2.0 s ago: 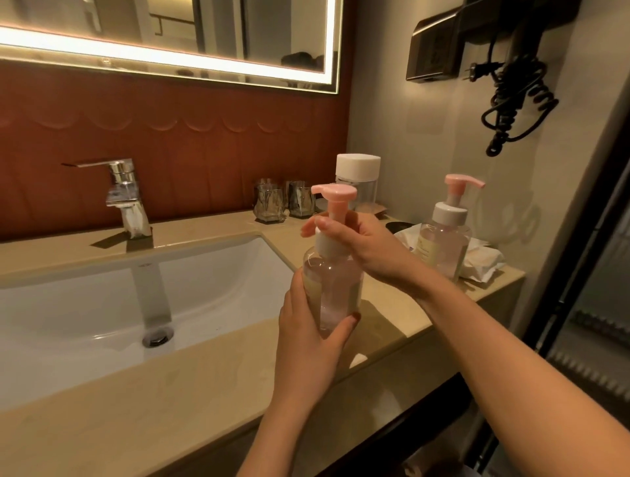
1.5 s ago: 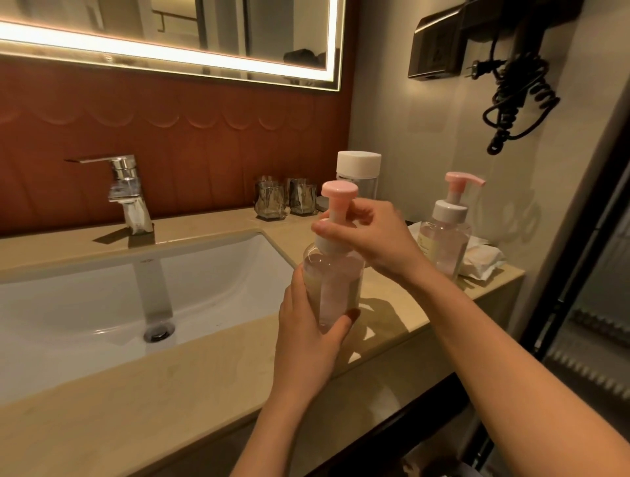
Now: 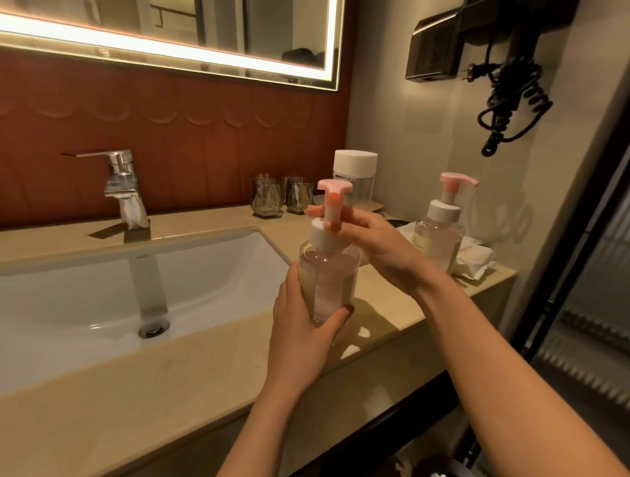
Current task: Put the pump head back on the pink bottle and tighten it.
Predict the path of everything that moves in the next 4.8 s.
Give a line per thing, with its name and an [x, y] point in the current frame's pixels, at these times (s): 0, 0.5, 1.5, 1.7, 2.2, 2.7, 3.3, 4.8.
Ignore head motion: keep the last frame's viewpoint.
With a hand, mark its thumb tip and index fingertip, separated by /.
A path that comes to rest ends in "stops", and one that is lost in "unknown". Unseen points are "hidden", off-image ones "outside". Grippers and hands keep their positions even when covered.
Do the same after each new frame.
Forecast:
pink pump bottle: [438, 236] [438, 236] [438, 236] [438, 236] [438, 236] [438, 236] [438, 236] [386, 265]
left hand: [354, 304]/[306, 254] [356, 304]/[307, 252] [356, 306]/[308, 252] [354, 308]/[310, 252] [357, 310]/[310, 255] [362, 314]/[310, 255] [360, 313]/[309, 255] [354, 332]/[287, 271]
right hand: [315, 226]/[305, 213] [295, 228]/[311, 198] [299, 233]/[307, 217] [297, 233]/[298, 224] [301, 226]/[302, 224] [299, 218]/[316, 209] [429, 236]/[475, 228] [371, 308]/[405, 254]

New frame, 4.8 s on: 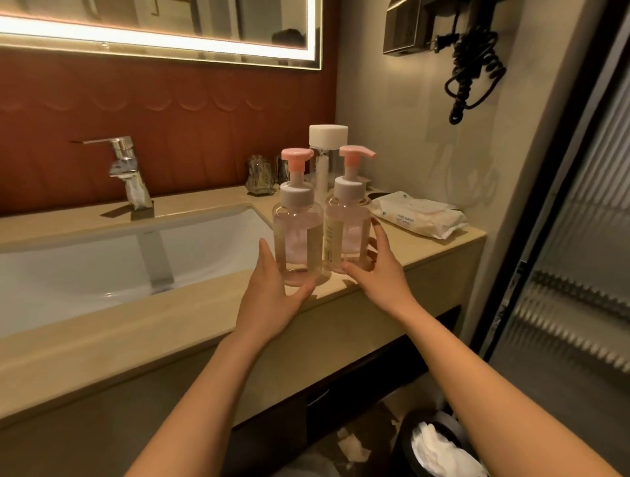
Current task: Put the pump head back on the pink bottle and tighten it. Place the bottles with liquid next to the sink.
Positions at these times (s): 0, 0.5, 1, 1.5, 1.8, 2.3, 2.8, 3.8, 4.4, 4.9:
pink pump bottle: [297, 229] [298, 226] [296, 216] [273, 224] [252, 223] [208, 181] [189, 172] [186, 177] stops
pink pump bottle: [348, 221] [344, 213] [338, 191] [320, 205] [293, 195] [240, 169] [214, 156] [211, 170] stops
left hand: [320, 278]/[264, 231] [309, 196]/[296, 170] [309, 196]/[316, 165] [279, 198]/[286, 175] [251, 191]/[262, 176] [213, 156]/[211, 145] [192, 149]/[183, 148] [166, 206]/[157, 203] outside outside
right hand: [337, 260]/[370, 214] [353, 182]/[365, 169] [334, 180]/[349, 164] [303, 197]/[336, 179] [281, 190]/[305, 166] [227, 162]/[246, 149] [201, 147]/[214, 139] [193, 190]/[190, 189] [61, 243]/[48, 234] outside

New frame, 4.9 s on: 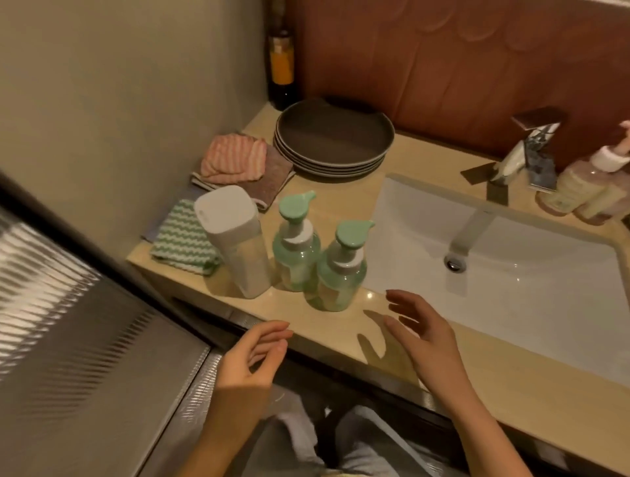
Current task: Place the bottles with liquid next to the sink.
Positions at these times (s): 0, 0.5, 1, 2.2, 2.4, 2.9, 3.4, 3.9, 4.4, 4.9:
green pump bottle: [296, 251] [296, 251] [300, 247] [429, 119] [430, 128] [430, 135] stops
green pump bottle: [342, 272] [344, 270] [373, 239] [465, 141] [467, 139] [466, 144] stops
tall clear bottle with white cap: [239, 246] [239, 246] [239, 246] [239, 246] [239, 246] [239, 246] [239, 246] [239, 246] [261, 231] [340, 166]
left hand: [284, 345]/[292, 327] [303, 285]/[307, 256] [321, 252]/[283, 220] [445, 109]/[440, 89] [448, 116]/[439, 98] [444, 172]/[430, 146] [334, 290]/[328, 282] [250, 288]/[201, 254] [277, 250]/[251, 217] [343, 189]/[334, 150]
right hand: [383, 318]/[385, 292] [320, 303]/[347, 231] [351, 265]/[376, 213] [449, 141]/[483, 112] [447, 143]/[490, 109] [424, 185]/[445, 168] [329, 246]/[324, 221] [257, 285]/[261, 225] [262, 266]/[271, 214] [330, 190]/[348, 165]

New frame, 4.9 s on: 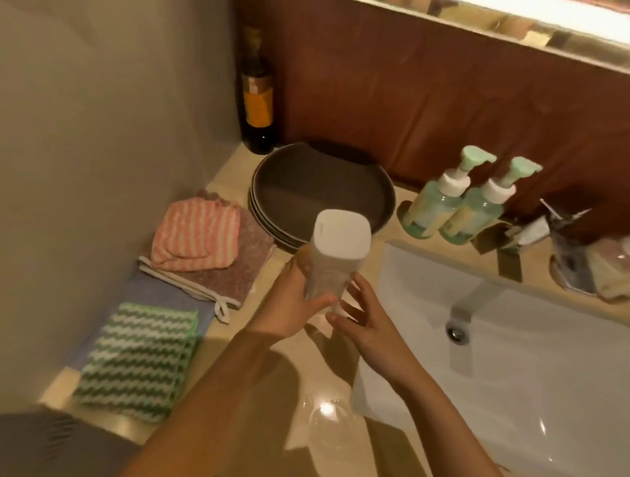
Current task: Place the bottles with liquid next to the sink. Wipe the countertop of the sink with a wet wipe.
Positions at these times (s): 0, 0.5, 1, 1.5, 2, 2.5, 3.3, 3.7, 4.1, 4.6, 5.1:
left hand: [341, 294]/[328, 240] [338, 290]/[301, 221] [374, 394]/[377, 348] outside outside outside outside outside outside outside outside
right hand: [325, 306]/[346, 261] [348, 300]/[365, 275] [405, 395]/[404, 371] outside outside outside outside outside outside outside outside

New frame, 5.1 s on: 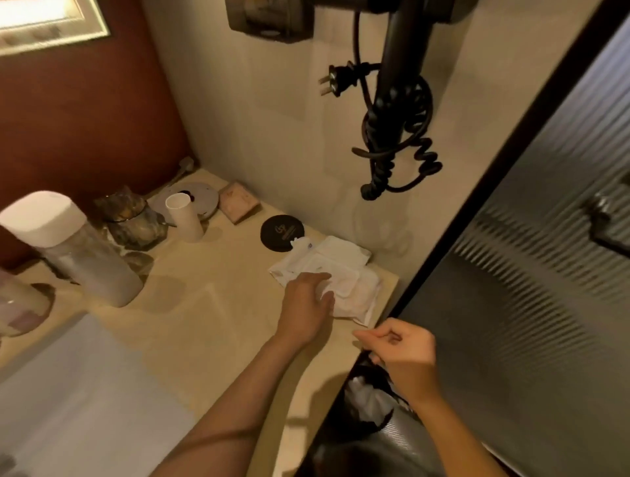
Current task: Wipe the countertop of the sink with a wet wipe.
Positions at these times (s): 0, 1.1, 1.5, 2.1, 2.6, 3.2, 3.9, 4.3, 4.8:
white wet wipe: hidden [339, 264] [338, 250] [298, 327] [221, 406] outside [240, 338] [245, 335] [187, 303]
left hand: [329, 293]/[329, 275] [336, 250]/[336, 256] [338, 258]/[329, 247] [282, 315]/[297, 313] [203, 394]/[213, 394] [137, 451]/[142, 449] [185, 433]/[195, 422] [178, 447]/[187, 434] [172, 452]/[181, 435]
right hand: [354, 332]/[365, 344] [328, 276]/[332, 258] [339, 253]/[335, 266] [300, 309]/[296, 318] [230, 376]/[243, 369] outside/[150, 461] [266, 364]/[240, 334] [251, 390]/[222, 358] [178, 348]/[173, 306]

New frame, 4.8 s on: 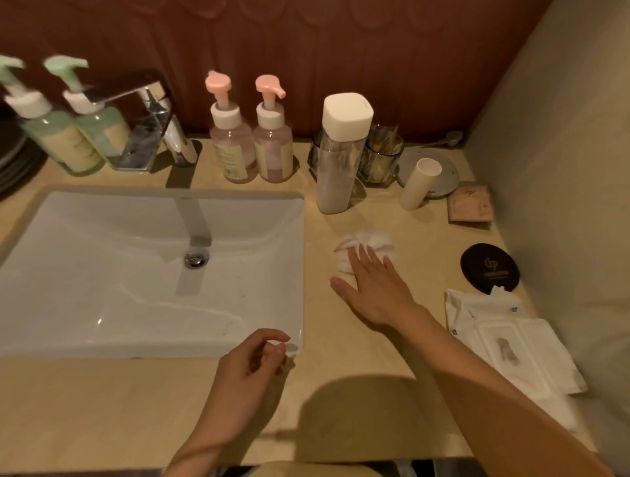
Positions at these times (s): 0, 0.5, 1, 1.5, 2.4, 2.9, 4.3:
white wet wipe: [364, 253] [333, 337] [374, 266] [328, 373] [387, 250] [407, 292] [386, 216]
left hand: [281, 345]/[294, 342] [283, 338]/[295, 336] [262, 348]/[275, 344] [273, 332]/[285, 331] [328, 346]/[311, 320] [329, 346]/[307, 299] [322, 343]/[309, 301]
right hand: [332, 278]/[352, 244] [313, 397]/[319, 350] [337, 306]/[354, 262] [316, 440]/[300, 382] [343, 265]/[367, 244] [368, 318]/[391, 282] [336, 242]/[364, 212]

